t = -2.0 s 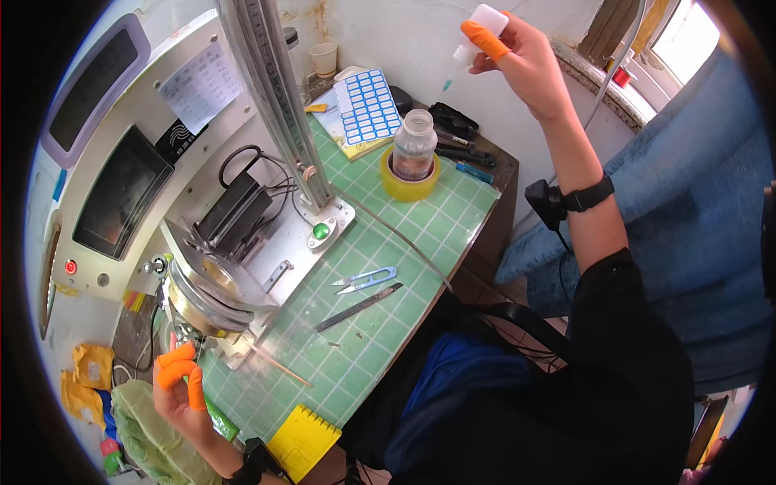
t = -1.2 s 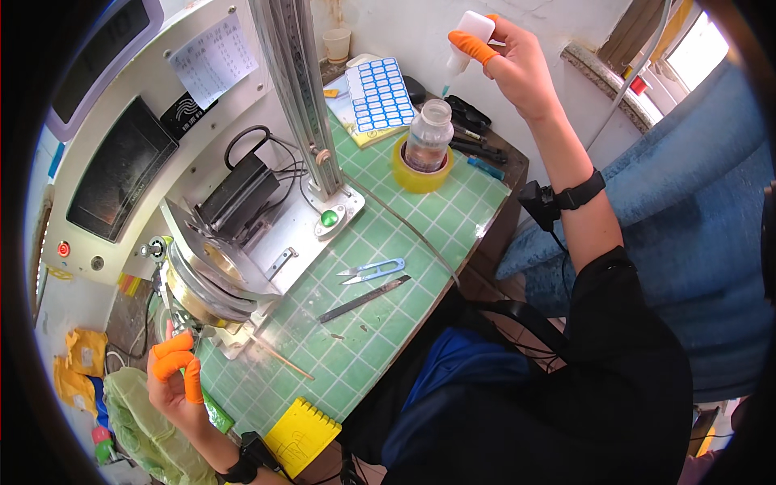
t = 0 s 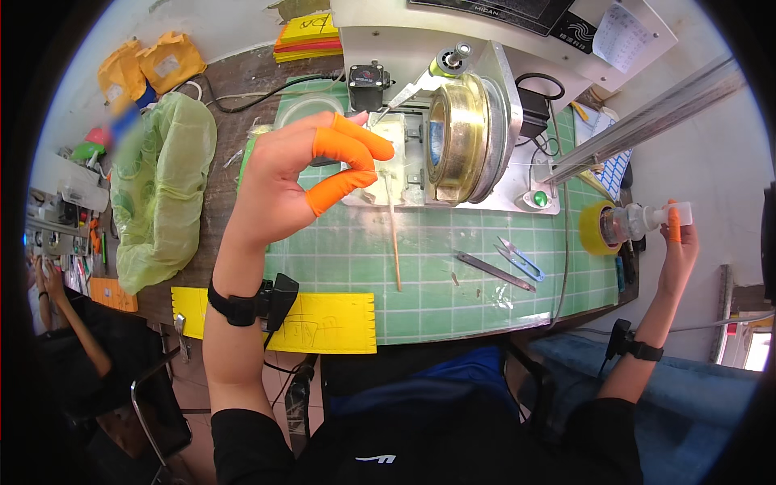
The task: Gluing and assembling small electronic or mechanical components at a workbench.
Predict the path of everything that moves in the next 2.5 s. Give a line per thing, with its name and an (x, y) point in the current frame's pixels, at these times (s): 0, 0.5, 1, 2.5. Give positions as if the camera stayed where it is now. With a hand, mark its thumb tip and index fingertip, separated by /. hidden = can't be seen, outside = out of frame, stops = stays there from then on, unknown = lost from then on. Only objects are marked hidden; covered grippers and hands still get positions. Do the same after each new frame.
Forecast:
white needle-tip glue bottle: (674, 215) (671, 217) (713, 216) (498, 78)
left hand: (370, 176)/(367, 168) (393, 182)/(391, 167) (369, 177)/(370, 161) (368, 184)/(369, 169)
right hand: (673, 214)/(670, 202) (668, 224)/(670, 209) (703, 210)/(705, 198) (569, 151)/(534, 65)

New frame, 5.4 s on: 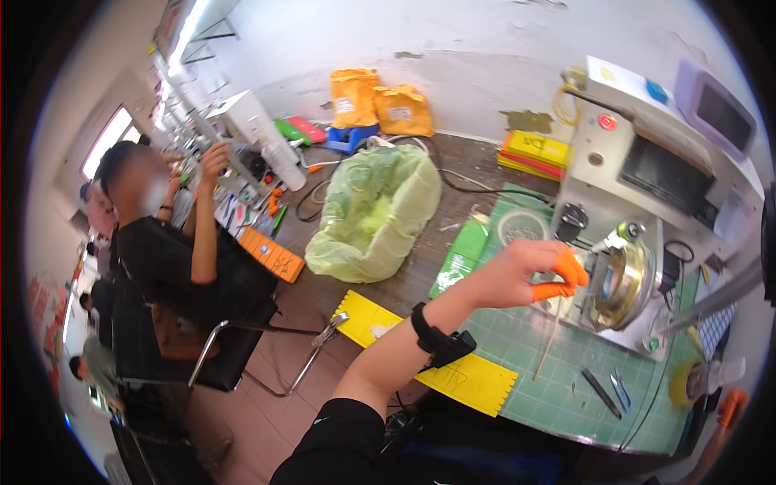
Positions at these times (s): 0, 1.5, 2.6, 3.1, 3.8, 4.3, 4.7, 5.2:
black tweezers: (601, 393) (686, 372) (692, 313) (625, 286) (620, 290) (643, 351) (595, 406) (611, 405)
left hand: (567, 295)/(570, 286) (574, 298)/(576, 289) (562, 288)/(570, 279) (564, 296)/(569, 288) (566, 296)/(573, 285) (571, 295)/(576, 284) (576, 304)/(578, 294) (598, 289)/(597, 282)
right hand: (722, 402)/(726, 391) (691, 379)/(703, 335) (700, 328)/(699, 308) (621, 306)/(632, 277) (601, 313)/(611, 288) (626, 388)/(636, 375) (602, 414)/(609, 398) (696, 319)/(707, 311)

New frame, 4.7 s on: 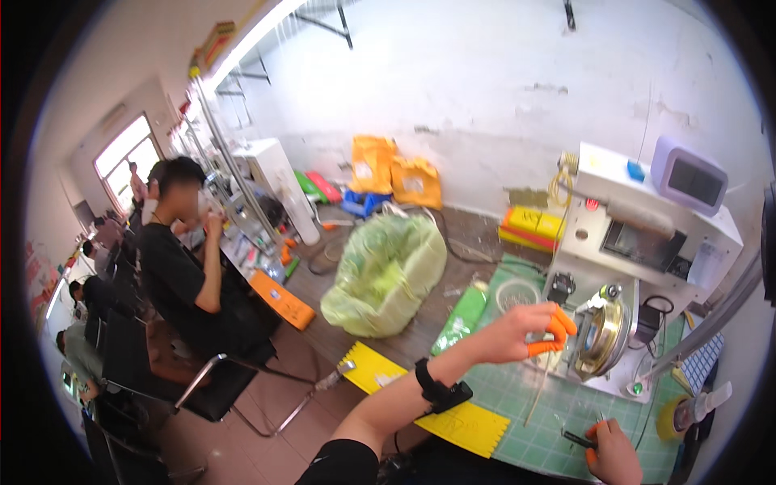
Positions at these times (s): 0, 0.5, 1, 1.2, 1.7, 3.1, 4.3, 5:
black tweezers: (580, 440) (595, 430) stops
left hand: (556, 352)/(557, 343) (575, 336)/(573, 330) (364, 335)/(355, 328) (196, 376)/(193, 374) (299, 392)/(290, 386) (466, 447)/(468, 437) (248, 390)/(245, 382) (342, 415)/(346, 404)
right hand: (589, 451)/(595, 436) (675, 354)/(685, 344) (686, 390)/(695, 378) (665, 375)/(678, 360) (523, 453)/(531, 433) (485, 453)/(487, 440) (449, 450)/(450, 427) (443, 438)/(439, 398)

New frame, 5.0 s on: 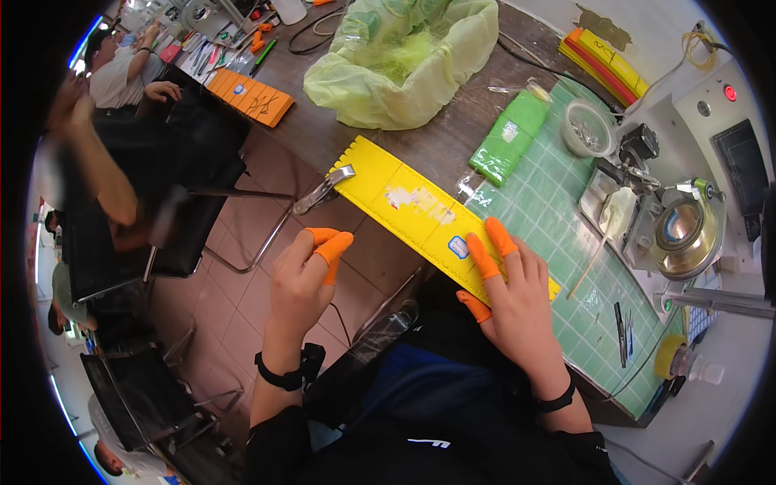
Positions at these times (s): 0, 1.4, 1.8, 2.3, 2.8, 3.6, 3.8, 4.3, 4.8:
left hand: (334, 253)/(341, 237) (335, 206)/(338, 184) (340, 214)/(346, 198) (345, 211)/(348, 203) (351, 203)/(354, 194) (330, 212)/(329, 191) (343, 218)/(351, 199) (410, 239)/(396, 181) unknown

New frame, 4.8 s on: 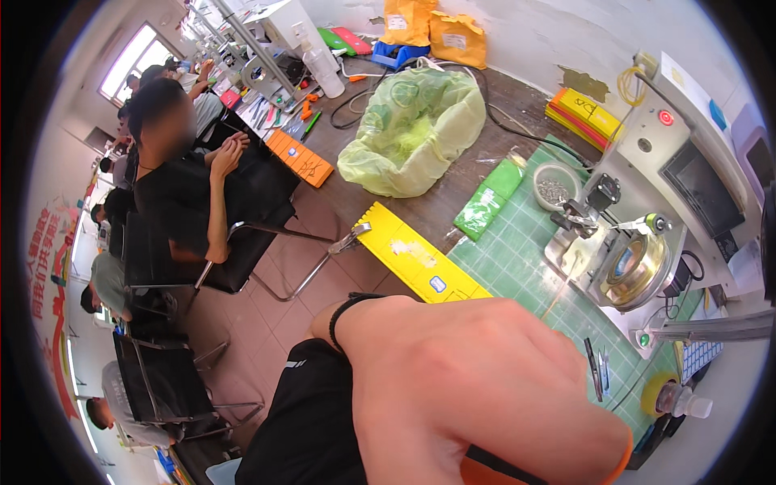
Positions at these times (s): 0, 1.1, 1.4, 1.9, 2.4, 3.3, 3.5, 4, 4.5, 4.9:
left hand: (604, 417)/(569, 408) (498, 225)/(520, 189) (515, 151)/(540, 126) (547, 195)/(549, 192) (554, 197)/(555, 195) (555, 197)/(558, 192) (553, 197)/(555, 195) (559, 193)/(561, 191) (569, 203)/(572, 201) (537, 181)/(550, 178)
right hand: (524, 363)/(531, 332) (582, 388)/(586, 367) (579, 374)/(591, 356) (593, 356)/(594, 346) (580, 345)/(578, 333) (568, 334)/(566, 322) (564, 333)/(562, 319) (561, 330)/(560, 314) (550, 335)/(547, 322) (549, 335)/(550, 325)

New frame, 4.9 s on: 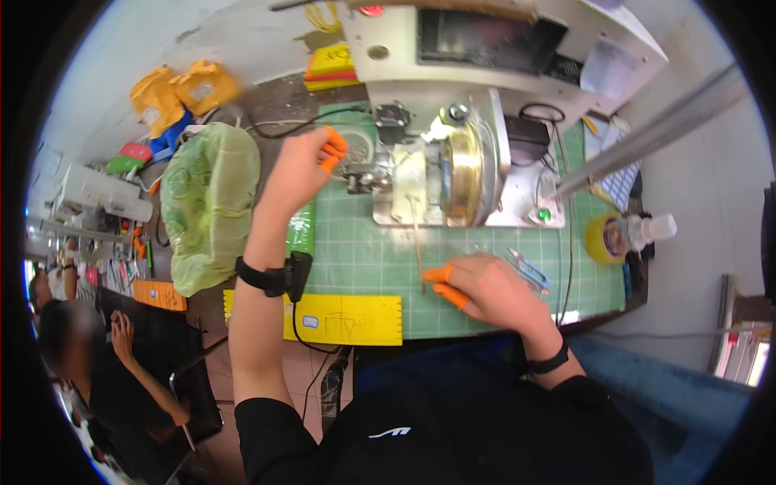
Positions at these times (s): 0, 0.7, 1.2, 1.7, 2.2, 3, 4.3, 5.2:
left hand: (331, 162)/(340, 149) (336, 149)/(334, 130) (342, 145)/(341, 129) (334, 151)/(330, 130) (329, 291)/(321, 283) (383, 342)/(373, 332) (372, 299)/(370, 285) (374, 178)/(381, 166)
right hand: (441, 289)/(437, 279) (439, 293)/(429, 277) (444, 289)/(434, 273) (441, 291)/(436, 278) (429, 285)/(420, 262) (400, 332)/(391, 318) (399, 300)/(408, 286) (409, 193)/(400, 182)

